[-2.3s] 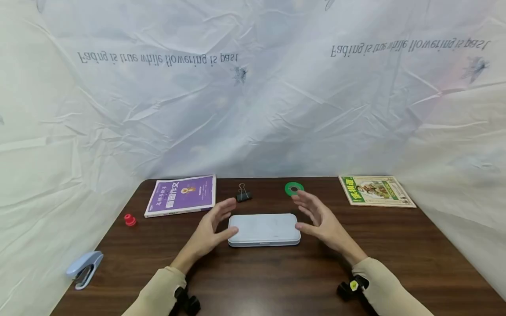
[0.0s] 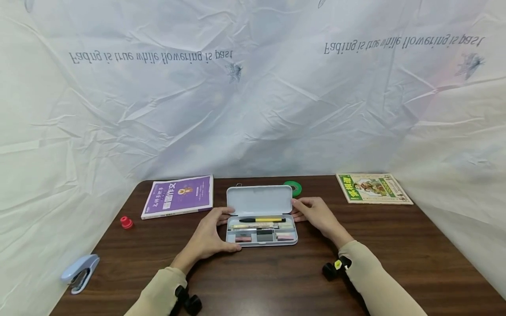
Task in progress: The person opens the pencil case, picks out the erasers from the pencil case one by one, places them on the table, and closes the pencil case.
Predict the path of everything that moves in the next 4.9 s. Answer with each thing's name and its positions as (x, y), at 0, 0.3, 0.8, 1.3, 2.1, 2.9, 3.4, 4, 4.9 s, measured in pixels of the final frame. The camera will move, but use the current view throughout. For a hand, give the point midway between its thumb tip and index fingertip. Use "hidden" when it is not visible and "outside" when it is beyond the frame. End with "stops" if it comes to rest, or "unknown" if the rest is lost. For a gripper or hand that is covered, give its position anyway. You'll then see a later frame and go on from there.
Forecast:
light pink eraser: (285, 237) (285, 237) (285, 237) (282, 235) (284, 234) (318, 203) (335, 212) (336, 218) (336, 218)
right hand: (294, 204) (302, 194) (284, 235) (283, 241) (284, 238) (321, 208) (338, 216) (330, 211) (283, 235)

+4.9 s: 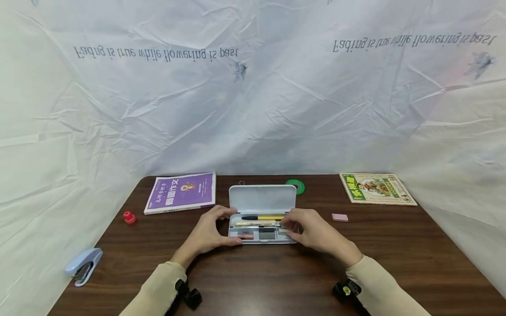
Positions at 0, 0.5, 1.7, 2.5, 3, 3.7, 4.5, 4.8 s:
white eraser: (284, 231) (284, 232) (341, 214) (341, 230) stops
right hand: (285, 233) (283, 236) (340, 217) (343, 231) (317, 200) (288, 215) (285, 225) (288, 222)

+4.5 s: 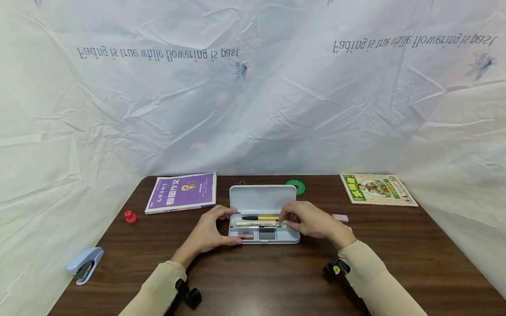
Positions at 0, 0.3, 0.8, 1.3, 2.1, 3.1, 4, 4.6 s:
cream eraser: (285, 223) (286, 220) (308, 199) (315, 209) (316, 218) stops
pale green eraser: hidden hidden (287, 223) (287, 223) (287, 223) (284, 222) (289, 214) (316, 215)
right hand: (285, 225) (288, 222) (310, 202) (317, 210) (315, 213) (286, 227) (293, 216) (316, 217)

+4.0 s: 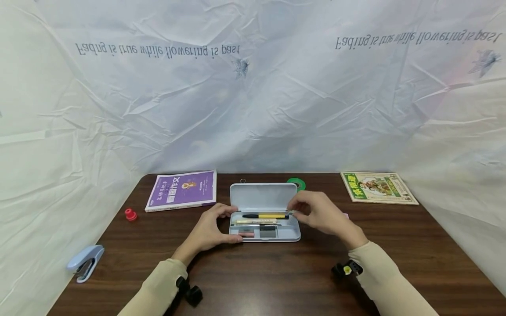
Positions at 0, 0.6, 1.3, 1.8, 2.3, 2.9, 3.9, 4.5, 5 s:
pale green eraser: (290, 212) (317, 213) (317, 228) stops
gray eraser: (268, 233) (268, 233) (268, 233) (268, 233) (268, 233) (264, 233) (281, 218) (343, 223) (345, 242)
right hand: (293, 215) (317, 215) (317, 232) (299, 208) (267, 221) (263, 237) (281, 221) (347, 227) (345, 249)

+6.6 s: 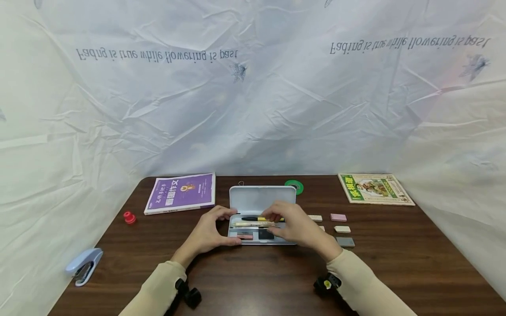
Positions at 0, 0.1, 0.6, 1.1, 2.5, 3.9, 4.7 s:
black eraser: (266, 234) (266, 234) (263, 235) (265, 232) (352, 244) (350, 260) (350, 260)
right hand: (267, 225) (265, 230) (263, 237) (264, 235) (352, 251) (318, 207) (259, 193)

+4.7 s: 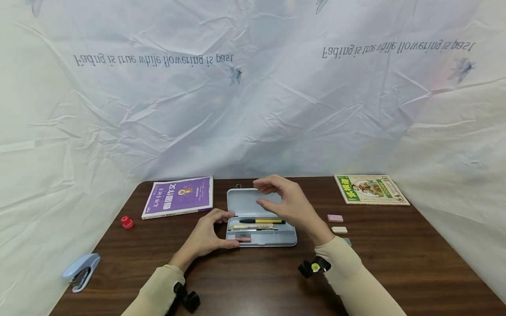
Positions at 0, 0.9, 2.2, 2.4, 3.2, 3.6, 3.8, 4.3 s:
blue-gray eraser: (243, 235) (239, 234) (257, 213) (272, 205) (314, 228) (315, 237) (316, 241) (315, 242)
right hand: (256, 196) (237, 241) (258, 215) (272, 207) (316, 232) (316, 243) (315, 247) (315, 224)

